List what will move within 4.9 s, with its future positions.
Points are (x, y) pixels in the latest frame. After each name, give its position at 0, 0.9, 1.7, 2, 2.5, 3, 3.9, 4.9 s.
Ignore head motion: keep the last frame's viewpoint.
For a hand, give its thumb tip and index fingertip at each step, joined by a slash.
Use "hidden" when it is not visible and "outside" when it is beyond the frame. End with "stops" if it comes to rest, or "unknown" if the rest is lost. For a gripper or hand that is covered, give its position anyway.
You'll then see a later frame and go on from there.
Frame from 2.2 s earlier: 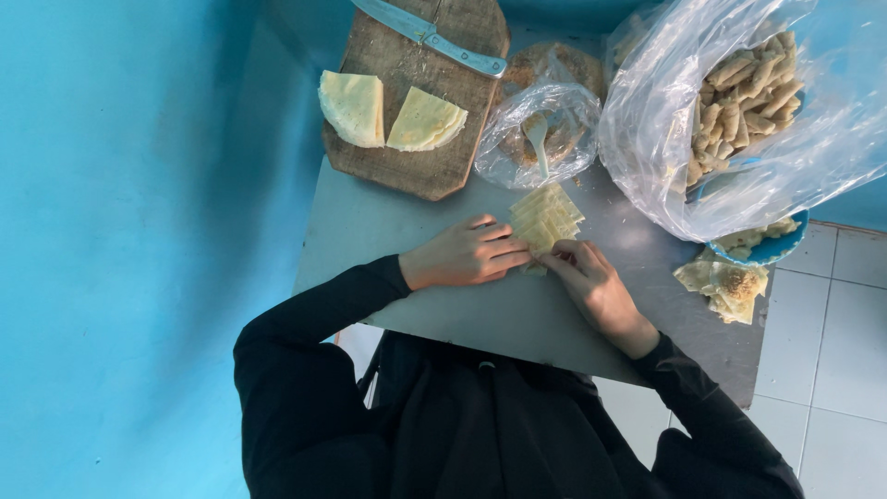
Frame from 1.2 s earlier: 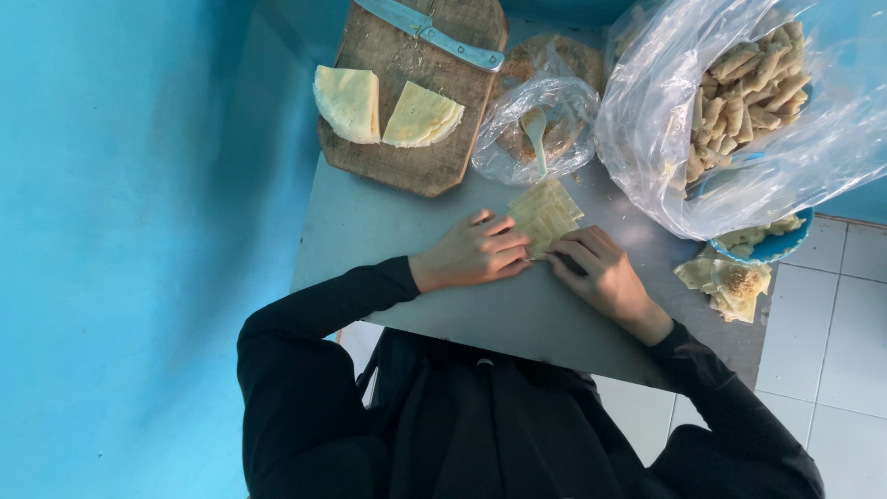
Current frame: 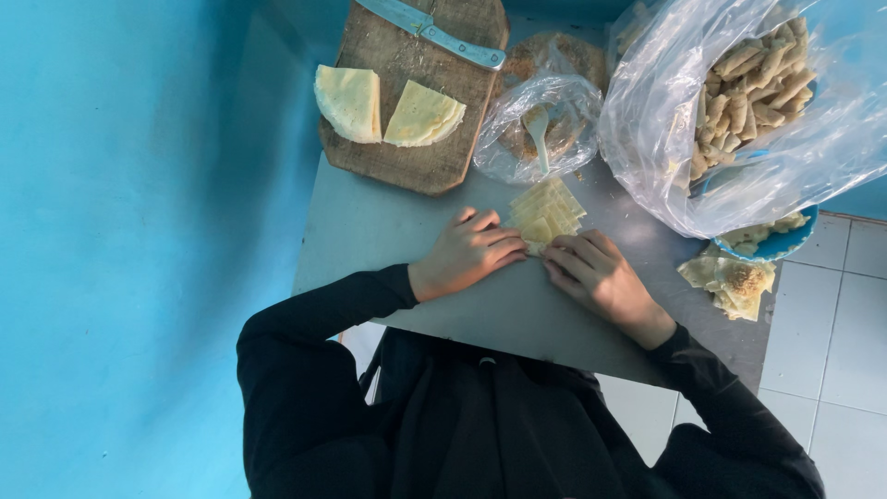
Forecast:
thin yellow spring roll wrapper: (541, 236) (538, 234) (537, 233) (541, 234) (538, 231) (536, 230) (540, 219) (537, 204)
left hand: (518, 258)/(519, 245) (521, 244)/(517, 239) (516, 255)/(520, 243) (521, 252)/(521, 240) (522, 238)/(512, 231) (519, 249)/(522, 233) (528, 238)/(530, 217) (526, 222)/(525, 200)
right hand: (552, 270)/(547, 251) (551, 248)/(549, 238) (558, 259)/(551, 241) (553, 256)/(553, 238) (555, 242)/(568, 237) (549, 250)/(544, 232) (555, 237)/(549, 218) (559, 223)/(551, 197)

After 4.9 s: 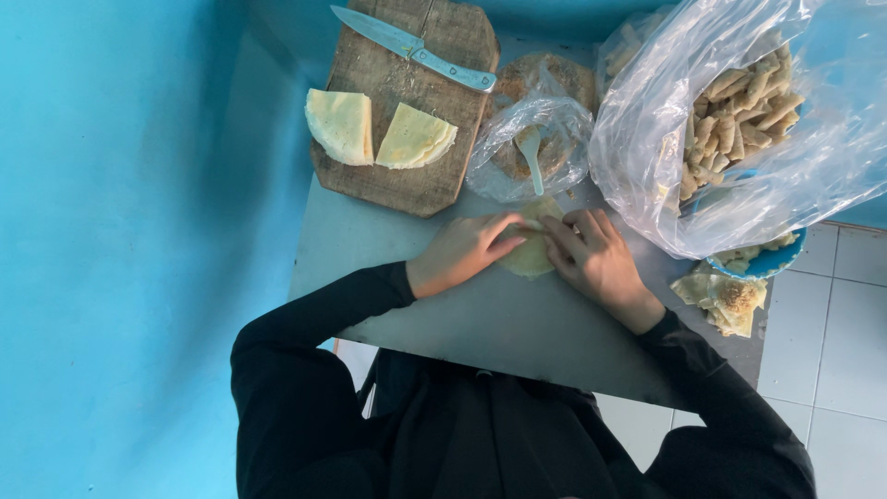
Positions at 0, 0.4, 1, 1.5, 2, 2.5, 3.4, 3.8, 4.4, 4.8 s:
pale plastic spoon: (531, 152) (531, 152) (531, 152) (531, 152) (531, 152) (457, 177) (476, 169) (472, 185) (463, 186) (472, 190)
thin yellow spring roll wrapper: (531, 226) (531, 214) (515, 257) (616, 132) hidden hidden hidden hidden hidden hidden
left hand: (520, 245)/(519, 222) (493, 270)/(494, 246) (466, 264)/(468, 253) (438, 270)/(448, 259) (436, 271)/(454, 262) (441, 274)/(455, 269) (439, 275)/(456, 270) (441, 278)/(454, 271) (437, 279)/(450, 269) (434, 278)/(443, 270)
right hand: (554, 245)/(545, 219) (543, 233)/(540, 204) (538, 273)/(536, 251) (619, 142)/(631, 121) (507, 262)/(504, 233) (473, 200)/(495, 183) (512, 202)/(506, 161) (512, 218)/(506, 192) (499, 201)/(495, 180) (509, 204)/(501, 182)

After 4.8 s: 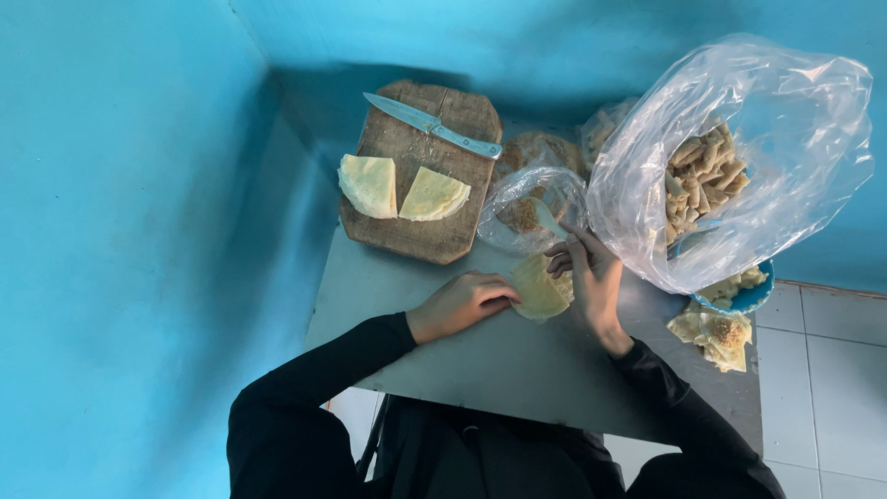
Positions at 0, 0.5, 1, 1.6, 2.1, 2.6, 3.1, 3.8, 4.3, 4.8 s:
pale plastic spoon: (550, 223) (561, 298) (557, 308) (540, 315) (537, 321) (549, 316) (501, 225) stops
thin yellow spring roll wrapper: (538, 294) (532, 298) (534, 299) (529, 301) (529, 307) (525, 309) (527, 307) (529, 313) (528, 313) (522, 315)
left hand: (507, 308)/(515, 301) (506, 312)/(507, 303) (509, 308)/(508, 297) (502, 310)/(501, 301) (502, 319)/(502, 307) (500, 323)/(501, 310) (505, 321)/(512, 299) (503, 334)/(510, 317) (498, 334)/(506, 319) (496, 335)/(508, 317)
right hand: (573, 240)/(561, 223) (594, 308)/(577, 297) (586, 319)/(572, 300) (581, 336)/(565, 314) (584, 342)/(569, 320) (585, 321)/(569, 308) (537, 273)/(558, 234) (560, 326)/(549, 311) (554, 323)/(555, 300) (538, 326)/(541, 307)

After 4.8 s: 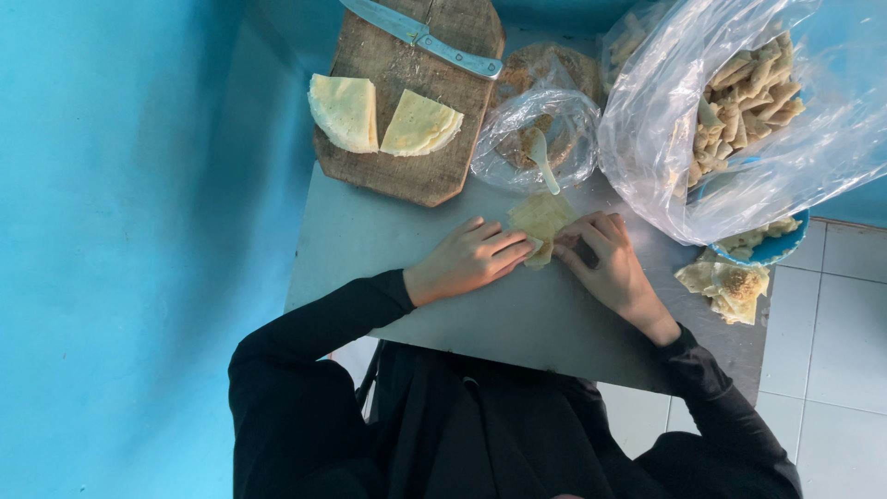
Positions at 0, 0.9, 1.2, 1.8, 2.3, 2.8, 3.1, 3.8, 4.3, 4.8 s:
thin yellow spring roll wrapper: (542, 243) (535, 242) (534, 243) (530, 242) (530, 242) (524, 238) stops
left hand: (517, 262)/(529, 245) (506, 265)/(522, 252) (502, 265)/(523, 251) (498, 267)/(515, 252) (499, 266)/(513, 251) (512, 265)/(508, 251) (504, 259)/(517, 244) (502, 265)/(503, 251) (497, 260)/(503, 246) (506, 248)/(496, 237)
right hand: (558, 253)/(562, 235) (553, 274)/(543, 250) (553, 271)/(542, 249) (553, 276)/(538, 250) (565, 278)/(539, 258) (536, 259)/(535, 247) (535, 260)/(532, 246) (531, 264)/(531, 247) (534, 257)/(531, 243) (532, 247)/(537, 239)

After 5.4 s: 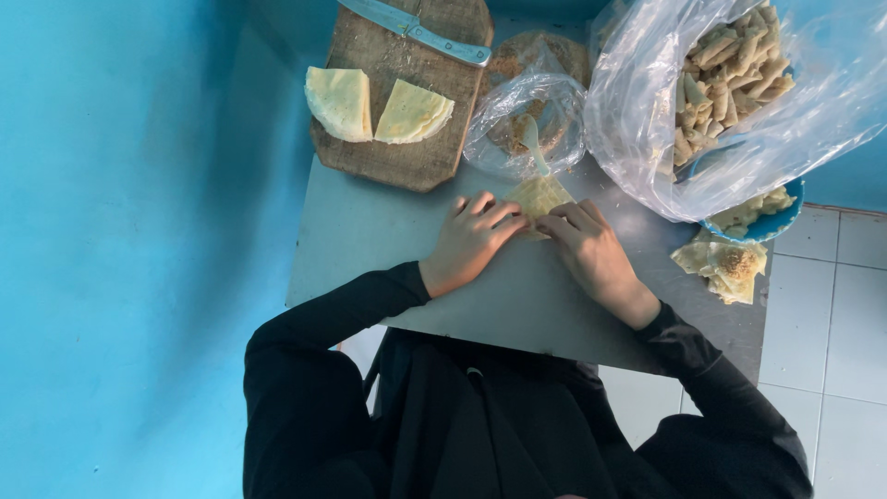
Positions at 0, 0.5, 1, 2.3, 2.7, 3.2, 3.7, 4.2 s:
left hand: (507, 235)/(522, 221) (507, 234)/(523, 219) (512, 232)/(523, 219) (526, 230)/(522, 219) (528, 219)/(522, 214) (513, 219)/(530, 205) (519, 227)/(518, 209) (512, 227)/(514, 209)
right hand: (551, 239)/(543, 223) (555, 243)/(542, 224) (548, 234)/(544, 221) (554, 225)/(563, 218) (555, 223)/(551, 209) (547, 229)/(546, 211) (543, 228)/(541, 213) (538, 233)/(527, 211)

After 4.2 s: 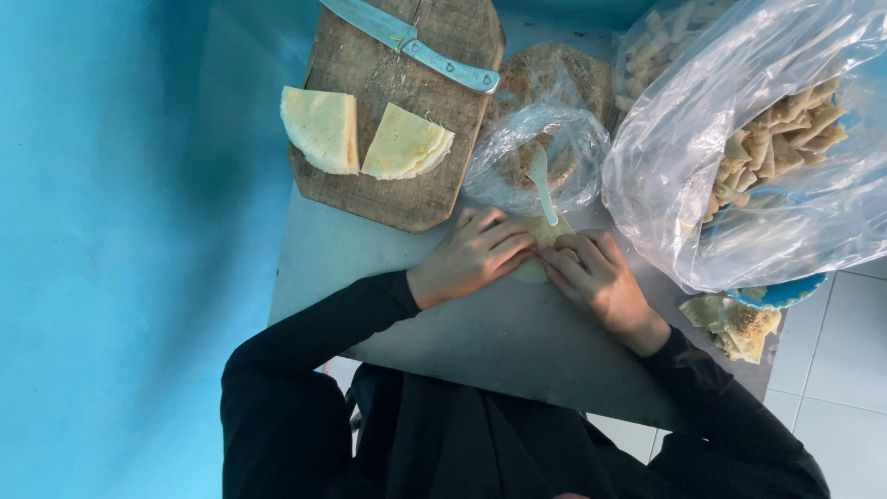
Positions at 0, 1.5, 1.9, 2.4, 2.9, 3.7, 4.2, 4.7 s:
pale plastic spoon: (541, 180) (541, 180) (541, 180) (541, 180) (541, 180) (493, 189) (496, 169) (492, 192)
thin yellow spring roll wrapper: (539, 247) (527, 218) (525, 216) (530, 240) (672, 173) hidden hidden hidden
left hand: (527, 259)/(529, 243) (501, 262)/(509, 242) (485, 272)/(489, 246) (473, 267)/(475, 257) (462, 262)/(475, 250) (461, 273)/(482, 264) (460, 281)/(473, 273) (449, 287)/(460, 281)
right hand: (552, 267)/(543, 247) (550, 250)/(546, 218) (540, 233)/(548, 206) (540, 273)/(520, 251) (688, 213)/(701, 205) (495, 240)/(504, 202) (509, 210)/(503, 174) (521, 218)/(514, 192)

